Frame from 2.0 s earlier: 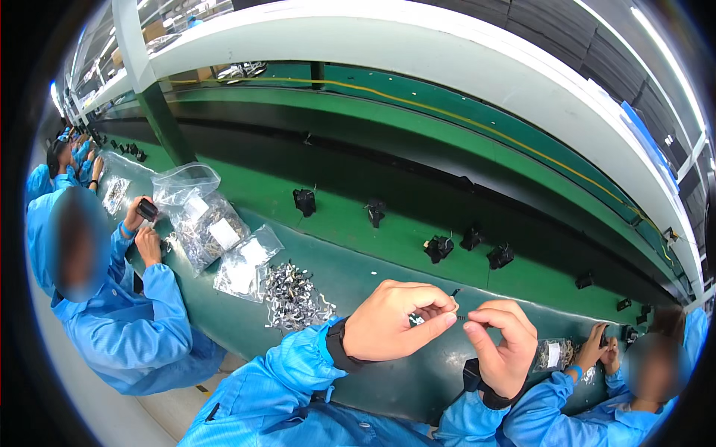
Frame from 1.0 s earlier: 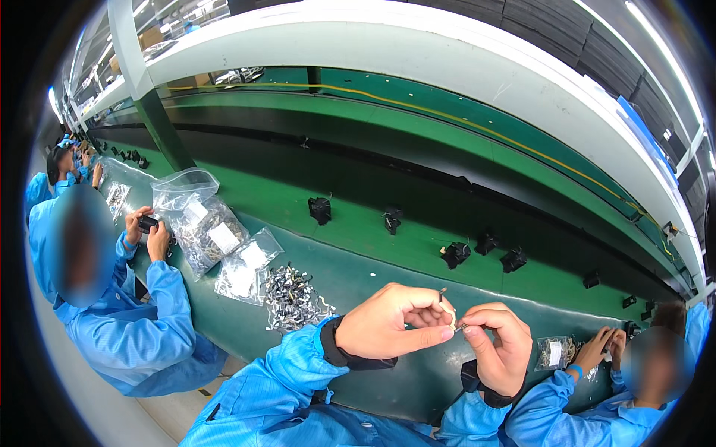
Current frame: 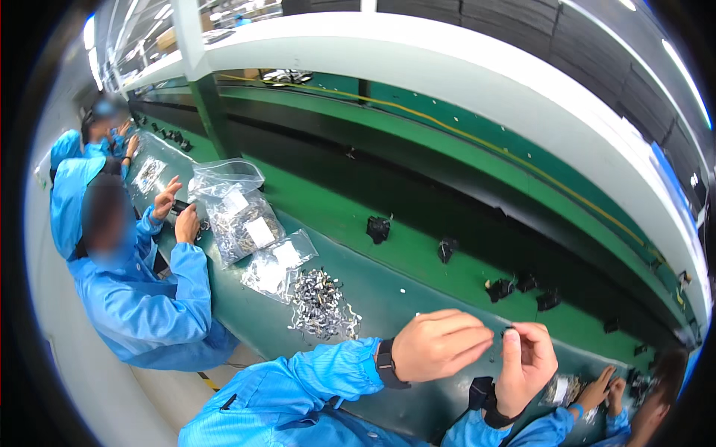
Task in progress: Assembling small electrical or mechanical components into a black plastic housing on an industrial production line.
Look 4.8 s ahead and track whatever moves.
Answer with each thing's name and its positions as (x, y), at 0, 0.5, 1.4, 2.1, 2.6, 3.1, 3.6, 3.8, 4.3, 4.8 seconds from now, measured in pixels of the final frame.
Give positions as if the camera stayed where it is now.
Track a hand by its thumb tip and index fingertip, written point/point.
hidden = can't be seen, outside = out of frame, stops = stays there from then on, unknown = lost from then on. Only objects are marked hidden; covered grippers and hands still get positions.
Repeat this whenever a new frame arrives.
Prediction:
thin flex ribbon cable: (507, 330) (524, 323) (483, 340) (483, 334) (482, 330) (481, 333) (473, 340) stops
left hand: (481, 342)/(487, 335) (499, 354)/(498, 348) (444, 317)/(446, 322) (453, 323)/(454, 326) (453, 316)/(454, 318) (450, 320)/(451, 322) (448, 326)/(451, 326) (448, 328)/(451, 329) stops
right hand: (508, 334)/(513, 329) (528, 311)/(524, 312) (494, 340)/(491, 333) (492, 337)/(490, 328) (496, 328)/(493, 326) (487, 331)/(485, 329) (478, 335)/(477, 334) stops

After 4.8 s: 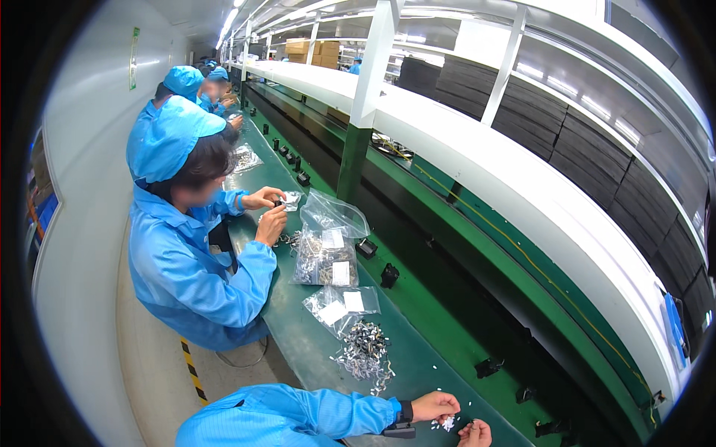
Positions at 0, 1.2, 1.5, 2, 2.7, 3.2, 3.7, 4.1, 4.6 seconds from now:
black plastic housing: (366, 248) (366, 248) (366, 248) (366, 248) (366, 248) (396, 278) (408, 270) (469, 412) (513, 387)
thin flex ribbon cable: (470, 425) (465, 424) (462, 424) (464, 424) (461, 422) (459, 421) (460, 422) (494, 426) (521, 413)
left hand: (457, 410)/(458, 412) (453, 415)/(454, 417) (450, 416)/(452, 417) (448, 417)/(451, 418) (431, 434)/(435, 432) (400, 279)/(399, 270) (403, 271)/(402, 254) (445, 386)/(465, 390) (487, 370)/(500, 368)
right hand: (476, 424)/(474, 421) (471, 424)/(470, 423) (467, 424)/(466, 424) (468, 424)/(466, 424) (467, 420)/(464, 420) (465, 419)/(463, 417) (462, 419)/(461, 418) (500, 427)/(500, 424) (522, 417)/(527, 413)

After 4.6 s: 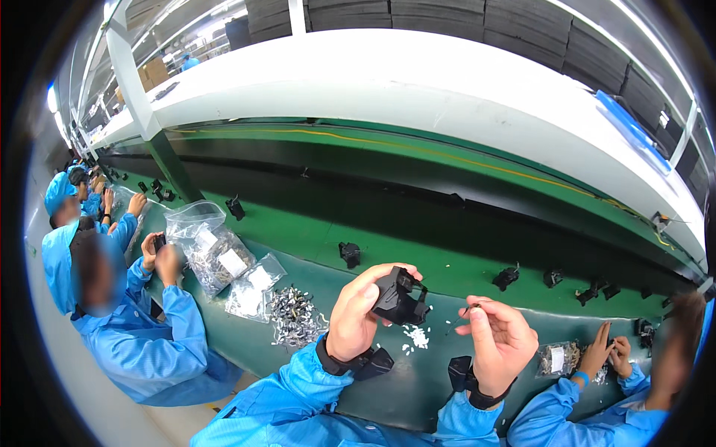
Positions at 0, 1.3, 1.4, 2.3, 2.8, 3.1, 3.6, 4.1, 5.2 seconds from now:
black plastic housing: (401, 298) (405, 317) (404, 317) (423, 311) (431, 307) (439, 298) (435, 316) (431, 323) (427, 325)
thin flex ribbon cable: (470, 308) (423, 319) (423, 318) (417, 327) (417, 331) (430, 323) (424, 314) (422, 306) (419, 309)
left hand: (371, 286)/(406, 269) (394, 273)/(410, 290) (391, 272)/(409, 291) (402, 265)/(414, 292) (416, 268)/(428, 306) (408, 270)/(431, 251) (443, 333)/(445, 272) (425, 317)/(443, 290) (419, 322)/(438, 293)
right hand: (474, 312)/(479, 305) (430, 324)/(435, 313) (430, 323)/(435, 312) (417, 331)/(425, 312) (406, 349)/(413, 322) (434, 324)/(437, 306) (442, 312)/(438, 295) (430, 326)/(434, 301) (424, 337)/(431, 320)

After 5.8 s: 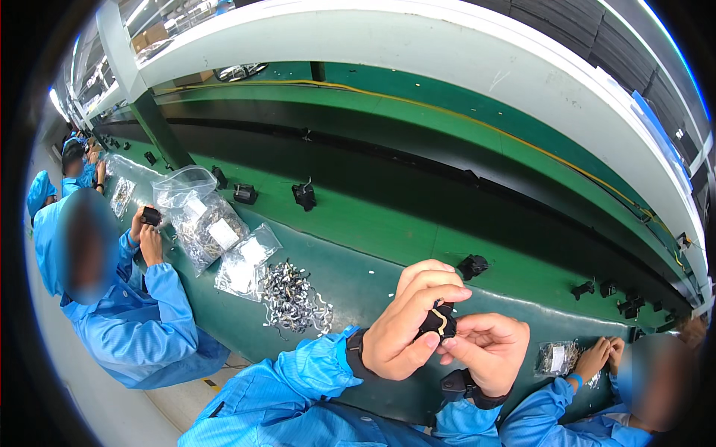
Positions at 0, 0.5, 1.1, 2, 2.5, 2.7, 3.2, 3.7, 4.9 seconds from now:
black plastic housing: (437, 322) (434, 324) (432, 327) (438, 294) (435, 285) (434, 282) (428, 279) (432, 283) (438, 300)
thin flex ribbon cable: (441, 318) (443, 319) (441, 321) (432, 292) (455, 308) (456, 305) (448, 300) (454, 297) (450, 314)
left hand: (440, 340)/(464, 290) (440, 336)/(456, 298) (432, 336)/(455, 308) (440, 312)/(434, 279) (432, 306)/(449, 302) (424, 297)/(445, 286) (425, 304)/(443, 294) (426, 297)/(447, 279) (433, 317)/(452, 273)
right hand: (446, 341)/(451, 325) (437, 346)/(445, 336) (424, 351)/(437, 339) (499, 301)/(516, 284) (452, 320)/(442, 326) (460, 318)/(456, 318) (445, 317)/(442, 308) (448, 308)/(451, 300) (446, 332)/(467, 301)

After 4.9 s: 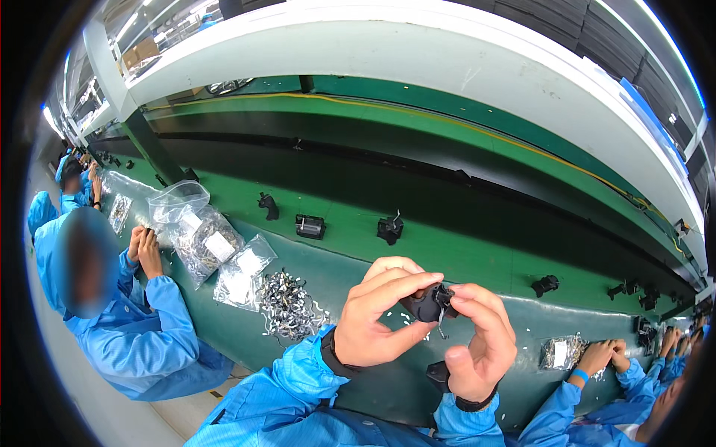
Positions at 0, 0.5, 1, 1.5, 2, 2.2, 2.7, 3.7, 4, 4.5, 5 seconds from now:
black plastic housing: (428, 302) (441, 306) (416, 305) (411, 307) (414, 307) (418, 308) (436, 303) (433, 237) (432, 240) (466, 247) (466, 247)
thin flex ribbon cable: (441, 315) (449, 307) (426, 309) (422, 316) (423, 321) (425, 324) (437, 304) hidden hidden hidden hidden
left hand: (425, 319)/(440, 273) (429, 329)/(450, 297) (418, 313)/(422, 298) (414, 316)/(418, 302) (414, 321)/(421, 312) (410, 325)/(418, 317) (429, 321)/(441, 289) (331, 250)/(330, 218) (229, 234)/(236, 211) (190, 252)/(200, 222) (198, 263)/(208, 231)
right hand: (437, 333)/(457, 301) (445, 319)/(469, 290) (417, 328)/(435, 302) (413, 332)/(434, 308) (420, 336)/(438, 310) (423, 337)/(436, 312) (446, 328)/(461, 292) (433, 248)/(442, 218) (433, 250)/(436, 220) (337, 305)/(336, 295) (344, 307)/(348, 305)

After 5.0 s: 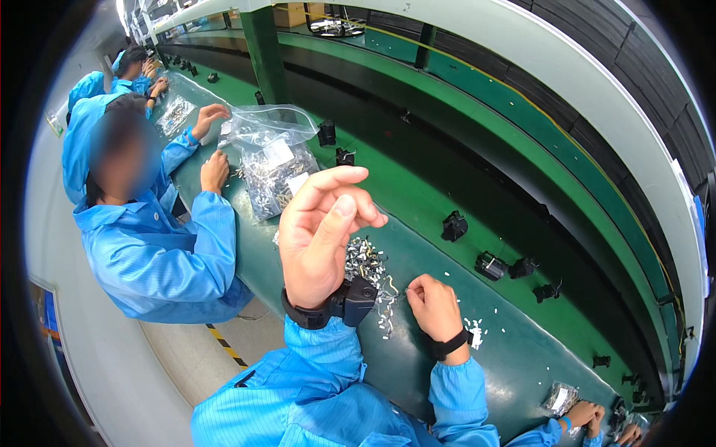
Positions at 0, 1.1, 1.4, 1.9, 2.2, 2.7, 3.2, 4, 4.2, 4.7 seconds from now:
thin flex ribbon cable: (395, 288) (489, 299) (484, 292) (476, 300) (470, 305) (469, 277) (497, 297) (492, 308) (488, 297) (510, 293)
left hand: (339, 200)/(357, 169) (506, 300)/(512, 295) (502, 293)/(510, 289) (490, 296)/(489, 295) (484, 298)/(483, 295) (484, 272)/(486, 273) (503, 294)/(512, 288) (502, 301)/(503, 295) (503, 296)/(505, 289) (513, 294)/(517, 288)
right hand: (411, 290)/(415, 290) (504, 304)/(519, 306) (504, 303)/(518, 303) (500, 300)/(513, 296) (494, 301)/(503, 299) (486, 317)/(495, 303) (512, 293)/(508, 285) (509, 301)/(500, 303) (510, 295)/(501, 293) (523, 291)/(516, 289)

